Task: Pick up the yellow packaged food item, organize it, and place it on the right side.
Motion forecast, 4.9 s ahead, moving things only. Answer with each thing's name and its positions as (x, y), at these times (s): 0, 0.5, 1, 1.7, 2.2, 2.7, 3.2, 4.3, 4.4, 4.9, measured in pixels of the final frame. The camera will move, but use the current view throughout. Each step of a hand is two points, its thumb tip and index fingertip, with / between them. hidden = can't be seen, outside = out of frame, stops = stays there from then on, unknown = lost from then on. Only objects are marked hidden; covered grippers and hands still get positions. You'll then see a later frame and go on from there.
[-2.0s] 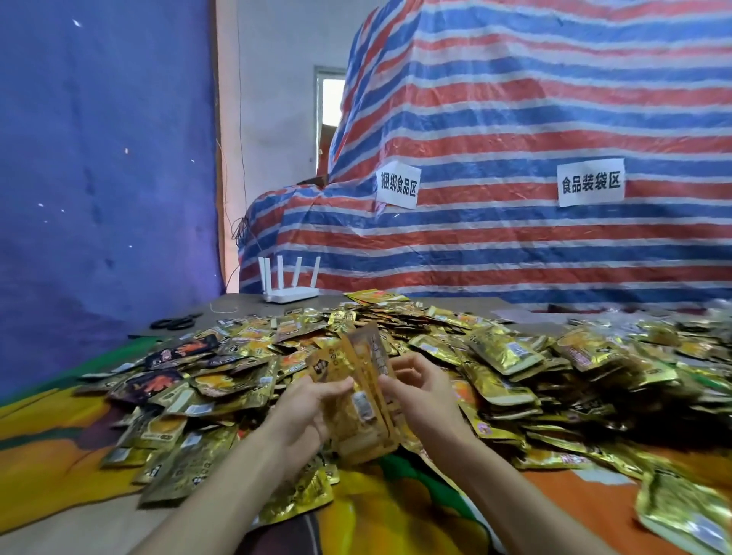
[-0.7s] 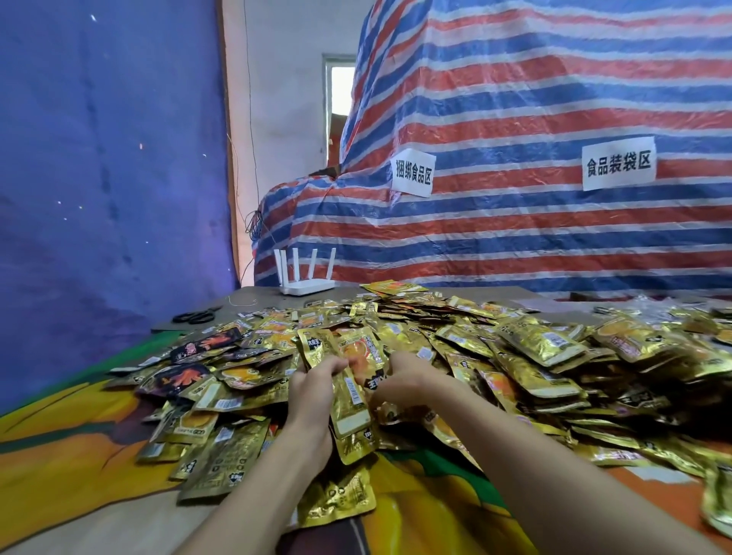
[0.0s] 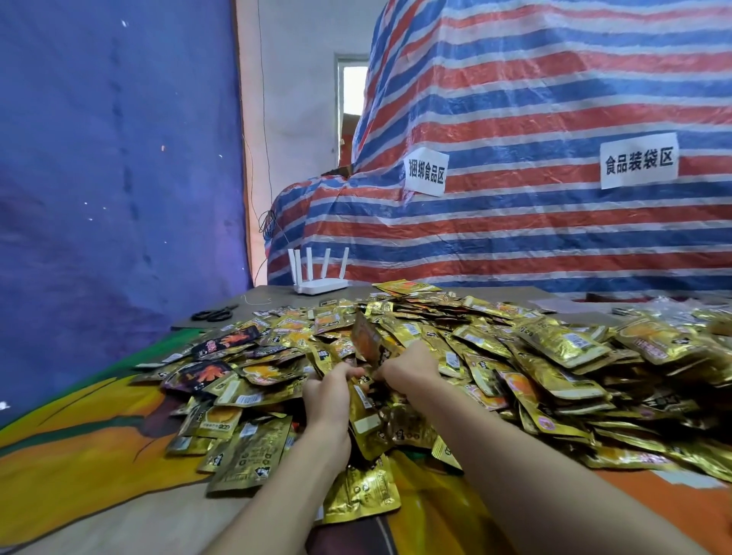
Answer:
stack of gold snack packets: (359, 410) (361, 405) (407, 395) (393, 396) (417, 406) (428, 421) (444, 423) (410, 410) (402, 401) (406, 422)
left hand: (370, 366)/(346, 368) (363, 364)/(347, 372) (441, 373)/(436, 379) (428, 376)/(408, 366) (472, 428)/(444, 345) (452, 426)/(451, 347) (475, 434)/(473, 354) (442, 413)/(432, 366) (435, 408)/(424, 369) (430, 405)/(436, 360)
right hand: (381, 368)/(395, 367) (397, 348)/(410, 346) (410, 397)/(411, 396) (409, 430)/(414, 397) (414, 458)/(441, 442) (542, 424)/(544, 427) outside (456, 369)/(458, 375) (431, 356)/(429, 362) (439, 390)/(431, 390)

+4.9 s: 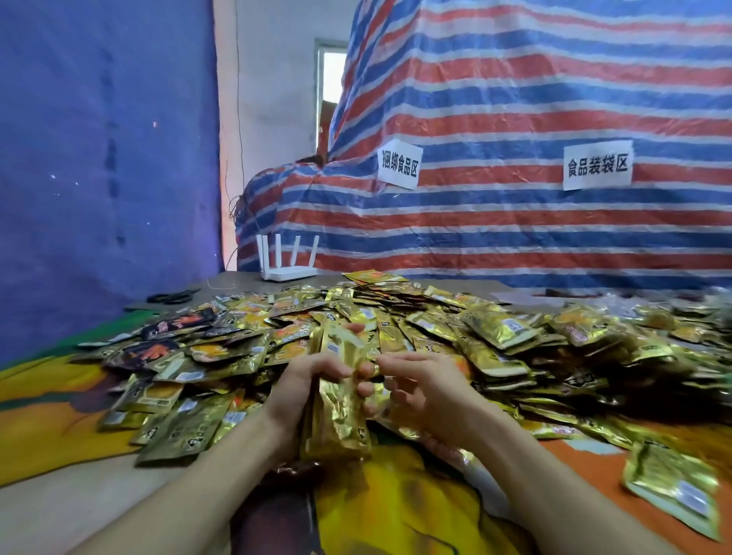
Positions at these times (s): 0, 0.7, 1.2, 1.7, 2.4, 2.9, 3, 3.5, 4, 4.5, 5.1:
stack of gold snack packets: (337, 395) (337, 394) (308, 359) (327, 359) (348, 359) (525, 274) (534, 291) (466, 297) hidden hidden hidden
stack of gold snack packets: hidden hidden hidden hidden hidden hidden hidden hidden hidden (375, 319) (370, 282)
thin yellow rubber band: (377, 368) (372, 351) (331, 368) (330, 367) hidden hidden hidden hidden hidden hidden hidden
left hand: (359, 377)/(373, 338) (361, 380)/(387, 375) (302, 314)/(268, 313) (315, 317)/(321, 331) (344, 323)/(365, 344) (371, 339)/(386, 348) (380, 346)/(391, 355) (388, 349)/(391, 350) (336, 350)/(361, 304) (349, 331)/(372, 320) (334, 262)/(336, 254)
right hand: (375, 366)/(369, 367) (382, 347)/(380, 314) (317, 385)/(334, 334) (317, 390)/(337, 354) (332, 389)/(350, 333) (513, 299)/(536, 281) (528, 315)/(545, 299) (447, 296)/(464, 278) (373, 331)/(418, 313) (395, 330)/(399, 321) (403, 272)/(397, 282)

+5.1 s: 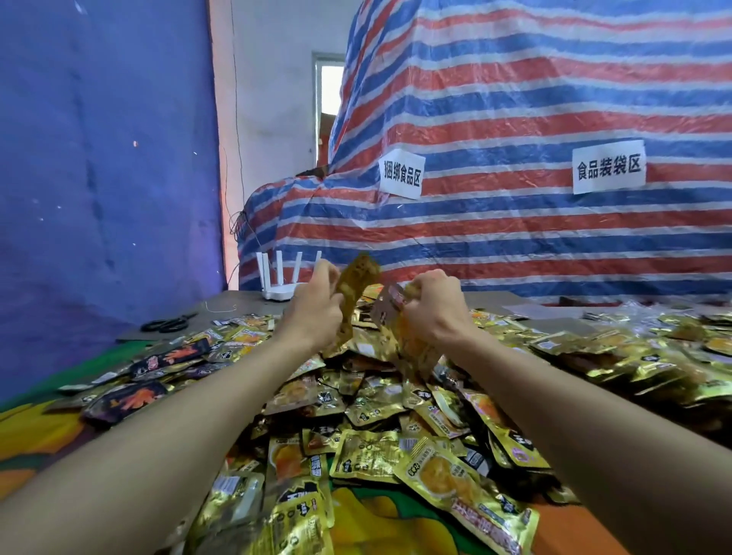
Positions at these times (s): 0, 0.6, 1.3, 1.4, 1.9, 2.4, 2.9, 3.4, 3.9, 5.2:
stack of gold snack packets: (380, 311) (398, 380) (400, 419) (412, 419) (408, 430) (405, 432) (398, 460) (400, 465) (390, 453) (385, 464)
left hand: (338, 290)/(340, 280) (366, 416)/(346, 383) (379, 402)/(405, 415) (370, 401)/(387, 396) (425, 401)/(393, 346) (430, 466)/(403, 349) (430, 453)/(434, 368) (430, 465)/(443, 372) (419, 465)/(426, 386) (401, 456)/(423, 440)
right hand: (417, 299)/(411, 310) (439, 357)/(459, 340) (421, 451)/(411, 408) (433, 452)/(420, 396) (396, 386)/(376, 387) (406, 410)/(396, 380) (529, 428)/(519, 427) outside (594, 427)/(592, 429) (449, 398)/(420, 364)

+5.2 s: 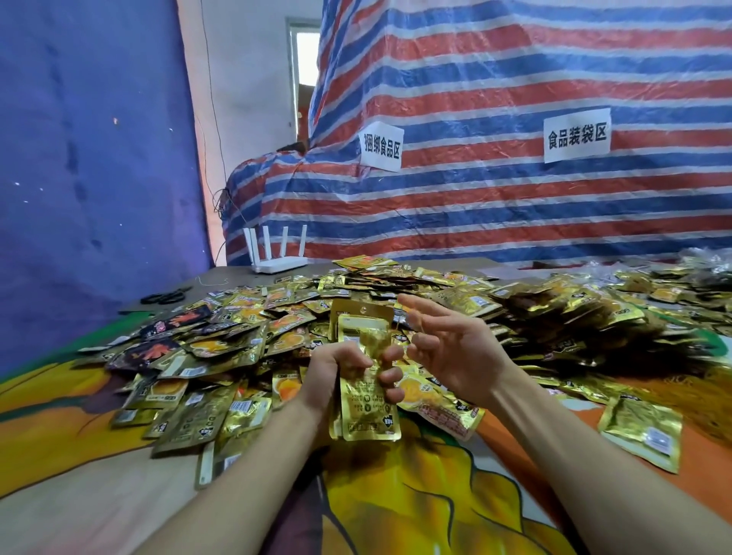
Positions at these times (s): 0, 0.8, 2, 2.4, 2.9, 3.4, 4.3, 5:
stack of gold snack packets: (365, 372) (316, 344) (361, 332) (519, 238) (522, 286) hidden hidden hidden
stack of gold snack packets: hidden hidden hidden hidden hidden hidden (322, 287) (341, 332)
black snack packet: (407, 319) (407, 319) (407, 319) (407, 319) (407, 319) hidden hidden (413, 285)
thin yellow rubber band: (400, 323) (349, 350) hidden hidden hidden hidden hidden hidden
left hand: (376, 365)/(393, 354) (296, 304)/(271, 322) (362, 302)/(386, 320) (397, 327)/(401, 333) (408, 349)/(410, 346) (291, 358)/(297, 302) (294, 286)/(297, 286) (327, 297)/(320, 290)
right hand: (414, 326)/(392, 304) (336, 370)/(343, 333) (366, 363)/(382, 322) (525, 257)/(539, 247) (499, 285)/(526, 272) (357, 331)/(378, 301) (378, 282)/(369, 290) (404, 298)/(398, 298)

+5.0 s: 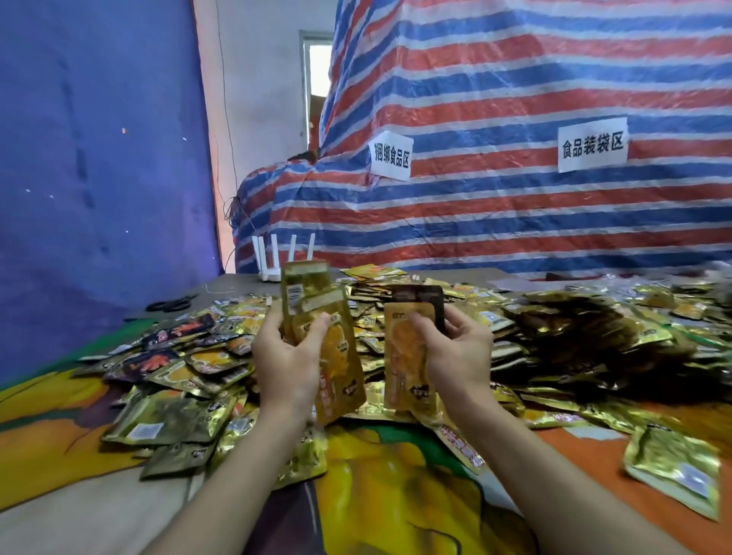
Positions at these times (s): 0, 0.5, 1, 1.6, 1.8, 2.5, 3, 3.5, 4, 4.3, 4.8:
stack of gold snack packets: (343, 349) (381, 385) (364, 384) (358, 381) (348, 389) (390, 379) (411, 397) (403, 386) (398, 377) (374, 387) (345, 395)
black snack packet: (421, 300) hidden hidden (381, 353) (388, 362) (391, 389) stops
left hand: (330, 311)/(322, 303) (395, 381)/(386, 355) (391, 345)/(377, 344) (371, 375)/(368, 355) (350, 362)/(348, 324) (413, 402)/(419, 325) (428, 416)/(454, 345) (423, 417)/(437, 337) (417, 404)/(422, 326) (407, 389)/(393, 321) (364, 376)/(382, 375)
right hand: (411, 313)/(405, 314) (398, 354)/(383, 355) (366, 331)/(351, 362) (418, 292)/(375, 325) (419, 299)/(387, 342) (419, 348)/(415, 363) outside/(730, 424) outside (706, 381)/(707, 383) (477, 351)/(481, 354) (376, 359)/(379, 364)

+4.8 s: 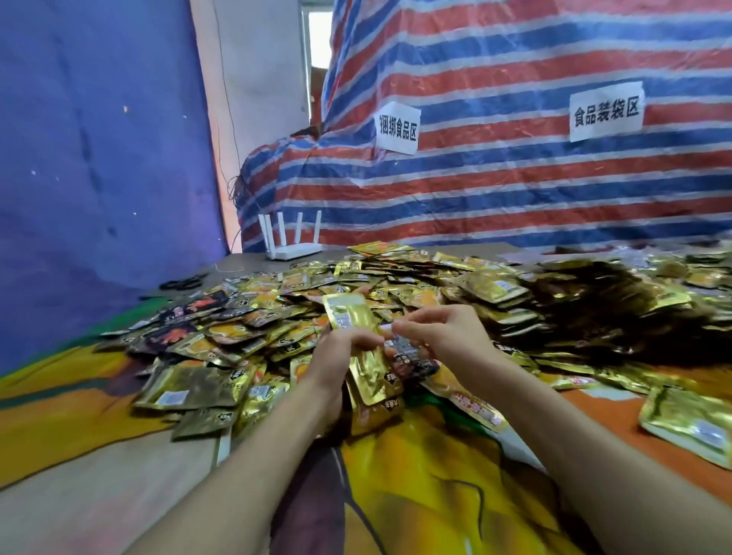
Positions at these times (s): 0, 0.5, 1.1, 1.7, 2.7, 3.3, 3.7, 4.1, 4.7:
stack of gold snack packets: (364, 360) (358, 359) (333, 336) (364, 338) (497, 264) hidden hidden hidden hidden
bunch of gold snack packets: hidden hidden hidden hidden hidden hidden (320, 332) (312, 319) (367, 271)
thin yellow rubber band: (387, 332) (421, 301) (346, 349) hidden hidden hidden hidden hidden hidden
left hand: (382, 342)/(399, 342) (373, 334)/(388, 329) (336, 294)/(313, 300) (345, 305)/(362, 307) (385, 319)/(381, 306) (332, 326)/(346, 303) (282, 363)/(292, 320) (280, 321)/(292, 317) (294, 279)/(294, 258)
right hand: (393, 327)/(395, 331) (445, 300)/(422, 274) (333, 373)/(342, 322) (396, 322)/(375, 326) (481, 272)/(497, 251) (385, 320)/(398, 295) (343, 341)/(346, 314) (347, 303)/(341, 306) (437, 273)/(442, 264)

